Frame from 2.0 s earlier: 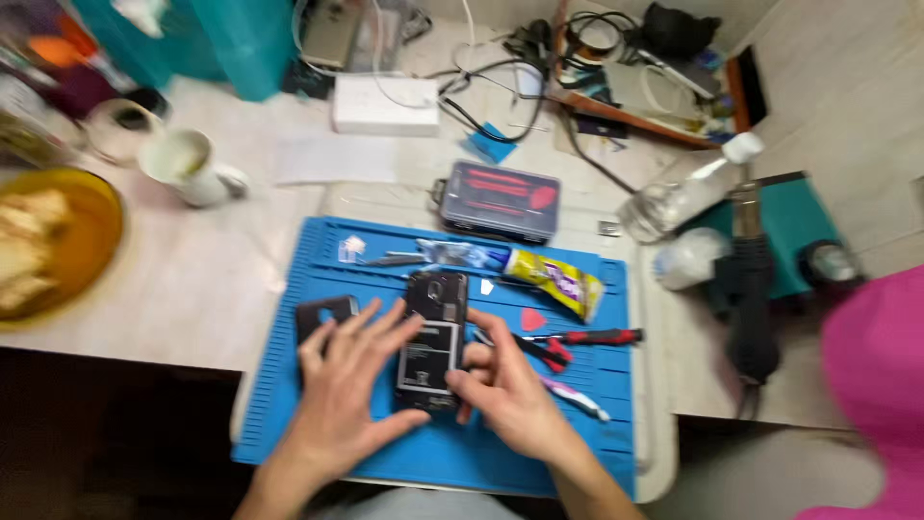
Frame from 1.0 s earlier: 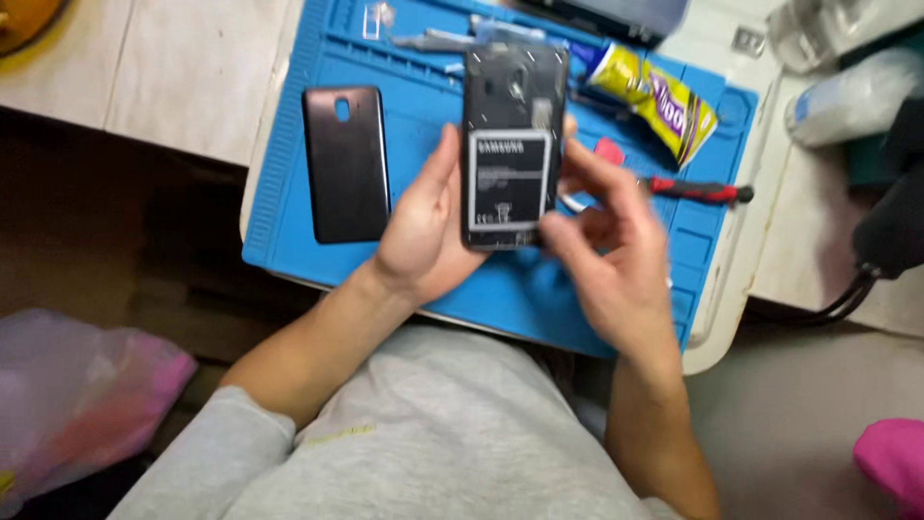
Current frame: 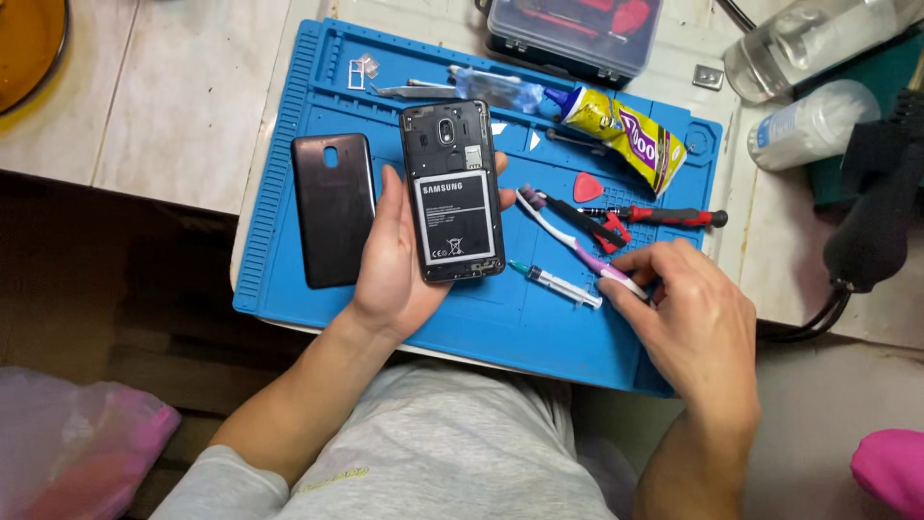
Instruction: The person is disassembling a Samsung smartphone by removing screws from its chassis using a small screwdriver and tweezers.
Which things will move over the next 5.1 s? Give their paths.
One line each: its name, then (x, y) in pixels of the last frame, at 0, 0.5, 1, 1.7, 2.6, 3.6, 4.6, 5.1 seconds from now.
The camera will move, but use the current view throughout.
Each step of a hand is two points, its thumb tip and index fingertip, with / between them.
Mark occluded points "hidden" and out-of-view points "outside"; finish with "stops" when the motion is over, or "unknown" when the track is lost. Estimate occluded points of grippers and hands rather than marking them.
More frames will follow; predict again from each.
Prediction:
Samsung phone with exposed battery: (453, 191) (454, 190) (448, 188) (457, 184) (475, 181) (471, 192) (489, 186) (495, 188)
red and black screwdriver: (661, 217) (661, 217) (661, 217) (661, 217) (661, 217) (704, 224) (673, 200) (672, 201)
left hand: (388, 167)/(471, 135) (386, 166)/(468, 135) (387, 168)/(465, 138) (407, 169)/(463, 133) (455, 176)/(463, 131) (414, 184)/(484, 148) (435, 181)/(496, 143) (442, 190)/(497, 150)
right hand: (605, 282)/(623, 276) (587, 279)/(601, 259) (607, 269)/(621, 252) (641, 243)/(642, 230) (665, 229)/(689, 193) (747, 199)/(760, 204) (755, 181)/(737, 176) (766, 178)/(746, 166)

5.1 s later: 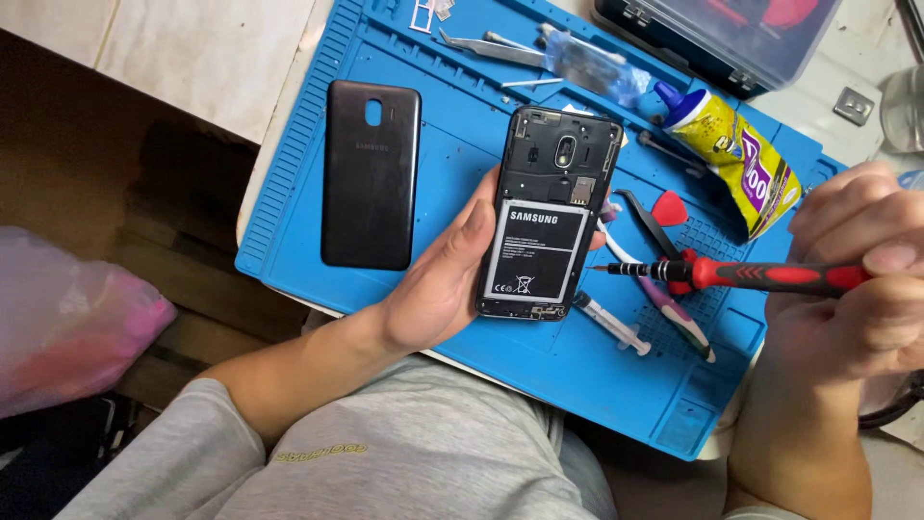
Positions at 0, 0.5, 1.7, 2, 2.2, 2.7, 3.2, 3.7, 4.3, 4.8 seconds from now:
Samsung phone with exposed battery: (549, 214) (542, 217) (566, 256) (558, 253) (558, 253) (564, 256) (565, 256) (569, 251) (566, 250) (565, 259)
red and black screwdriver: (758, 274) (759, 355) (848, 348) (795, 358) (784, 350) (796, 359) (792, 336) (742, 342) (763, 359) (811, 354)
left hand: (484, 209)/(561, 159) (495, 211)/(560, 158) (538, 269)/(587, 202) (533, 268)/(580, 198) (529, 266)/(581, 196) (529, 263)/(580, 197) (504, 243)/(576, 194) (484, 230)/(582, 188) (491, 233)/(581, 187) (527, 260)/(582, 193)
right hand: (902, 291)/(872, 260) (868, 434)/(850, 364) outside (889, 448)/(922, 404) (873, 438)/(913, 398) (880, 459)/(910, 417) (838, 386)/(880, 387) (770, 378)/(849, 390) (811, 384)/(866, 415) (858, 402)/(916, 415)

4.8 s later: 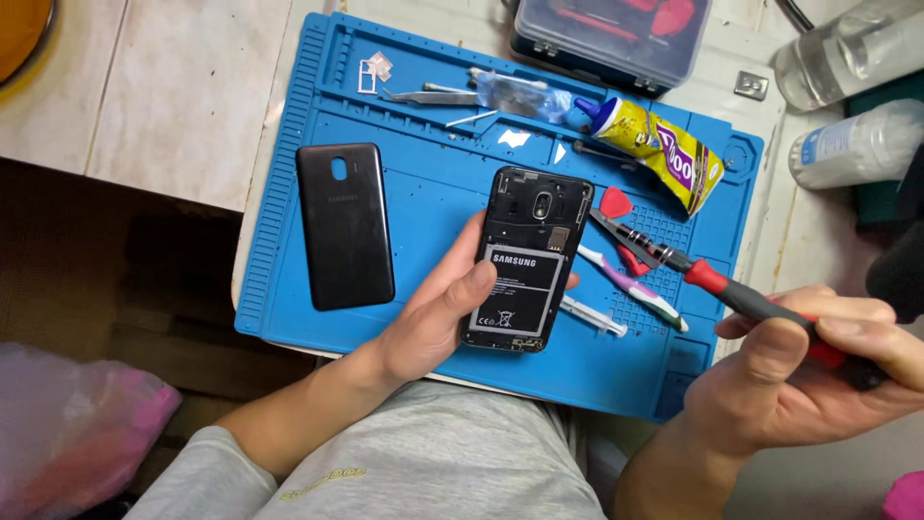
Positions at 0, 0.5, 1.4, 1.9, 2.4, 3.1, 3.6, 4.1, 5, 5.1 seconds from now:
Samsung phone with exposed battery: (527, 260) (530, 262) (536, 262) (530, 260) (502, 239) (482, 258) (492, 260) (497, 252) (513, 265) (514, 267)
red and black screwdriver: (739, 296) (740, 307) (737, 302) (723, 315) (734, 302) (653, 277) (606, 262) (649, 246) (725, 359) (707, 345)
small syringe with green tip: (592, 315) (592, 315) (592, 315) (592, 315) (592, 315) (592, 315) (565, 293) (602, 282) (621, 284) (621, 284)
left hand: (490, 267)/(533, 202) (518, 280)/(531, 207) (522, 287)/(533, 208) (511, 273)/(526, 200) (412, 210)/(520, 176) (490, 299)/(434, 174) (490, 318)/(457, 192) (500, 307)/(444, 181) (509, 364)/(527, 245) (504, 370)/(528, 251)
right hand: (786, 328)/(841, 331) (779, 337)/(830, 338) (772, 334)/(832, 337) (774, 348)/(810, 335) (777, 324)/(823, 321) unknown

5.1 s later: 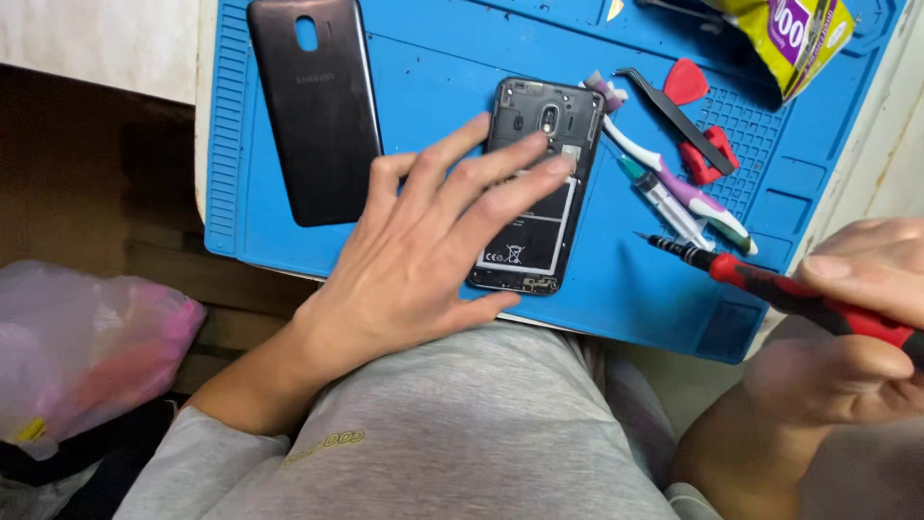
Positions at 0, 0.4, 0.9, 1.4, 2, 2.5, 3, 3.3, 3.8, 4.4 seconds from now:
Samsung phone with exposed battery: (534, 186) (539, 193) (539, 193) (547, 200) (552, 207) (544, 216) (547, 222) (555, 220) (558, 217) (556, 230)
red and black screwdriver: (780, 290) (762, 286) (747, 324) (759, 287) (738, 230) (738, 229) (759, 205) (792, 250) (748, 294) (803, 179)
small syringe with green tip: (666, 207) (666, 207) (666, 207) (666, 207) (666, 207) (666, 207) (689, 199) (662, 213) stops
white and purple toothbrush: (670, 179) (670, 179) (670, 179) (670, 179) (670, 179) (667, 173) (699, 164) (684, 165) stops
black curved tweezers: (680, 123) (680, 123) (680, 123) (680, 123) (680, 123) (680, 123) (711, 115) (696, 120) stops
small red plastic block: (707, 155) (707, 155) (707, 155) (707, 155) (707, 155) (707, 155) (727, 147) (715, 154) stops
left hand: (517, 308)/(554, 166) (506, 332)/(558, 191) (530, 337)/(562, 193) (525, 334)/(575, 190) (513, 335)/(618, 146) (524, 338)/(631, 165) (529, 349)/(621, 169) (540, 357)/(625, 164) (546, 361)/(606, 167) (555, 365)/(588, 148)
right hand: (881, 375)/(811, 266) (862, 350)/(788, 269) (875, 411)/(811, 314) (806, 336)/(851, 297) (766, 259)/(813, 256) (761, 253)/(782, 263) (774, 238)/(815, 250) (854, 286)/(874, 283) (804, 316)/(845, 275) (877, 190)/(848, 196)

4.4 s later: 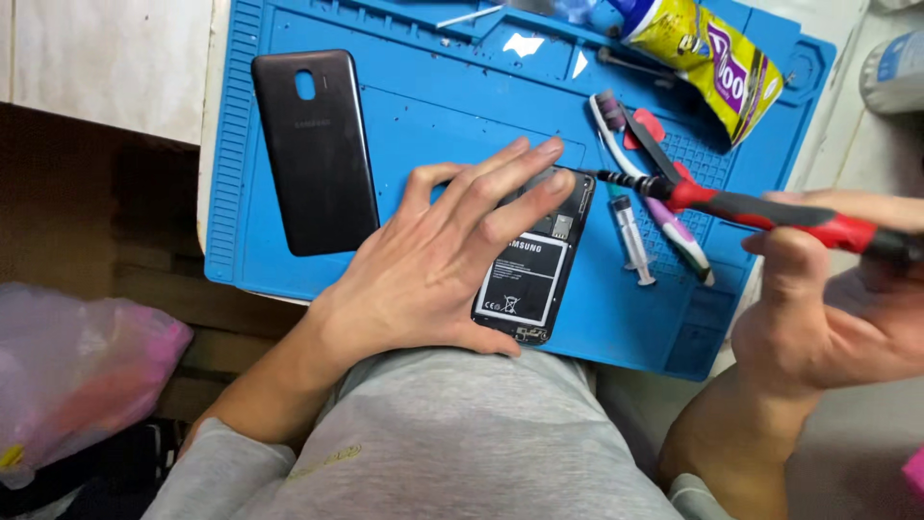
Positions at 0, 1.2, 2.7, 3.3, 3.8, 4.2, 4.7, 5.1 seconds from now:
red and black screwdriver: (744, 211) (738, 241) (742, 208) (722, 194) (751, 269) (741, 289) (724, 323) (778, 246)
left hand: (534, 379)/(555, 184) (530, 380)/(550, 176) (548, 369)/(564, 184) (538, 297)/(514, 256) (482, 266)/(474, 273) (466, 288)/(480, 268) (456, 312)/(515, 248) (478, 331)/(519, 243)
right hand: (800, 223)/(783, 226) (776, 243)/(783, 232) (776, 225)/(792, 216) (763, 200)/(779, 186) (825, 268)/(812, 238) unknown

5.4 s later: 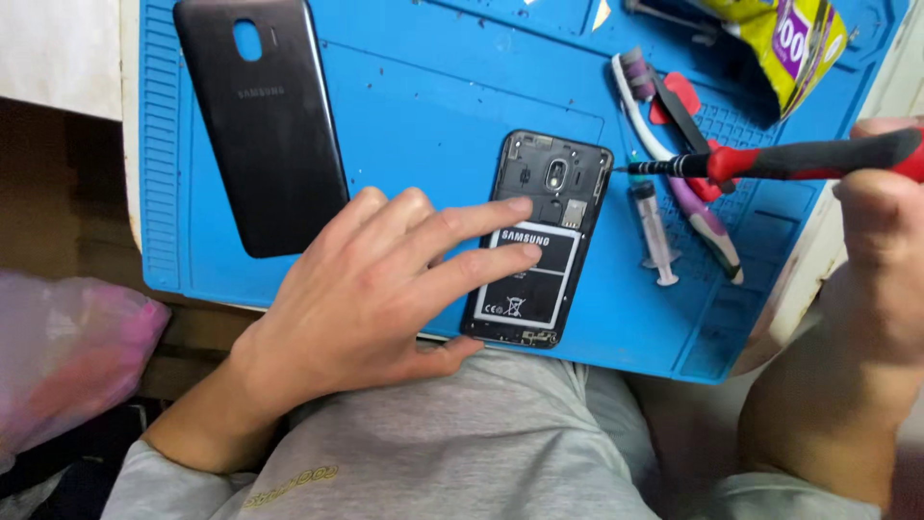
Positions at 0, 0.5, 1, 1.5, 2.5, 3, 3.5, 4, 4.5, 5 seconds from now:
red and black screwdriver: (787, 162) (786, 152) (785, 155) (762, 158) (774, 147) (764, 179) (775, 162) (785, 157) stops
right hand: (881, 197)/(838, 191) (892, 170)/(858, 135) (861, 160)/(857, 139) (734, 181)/(810, 144) (710, 186)/(878, 102) (685, 210)/(863, 177) (751, 185)/(851, 103) (762, 165)/(827, 128) (740, 190)/(869, 126) (776, 184)/(863, 107)

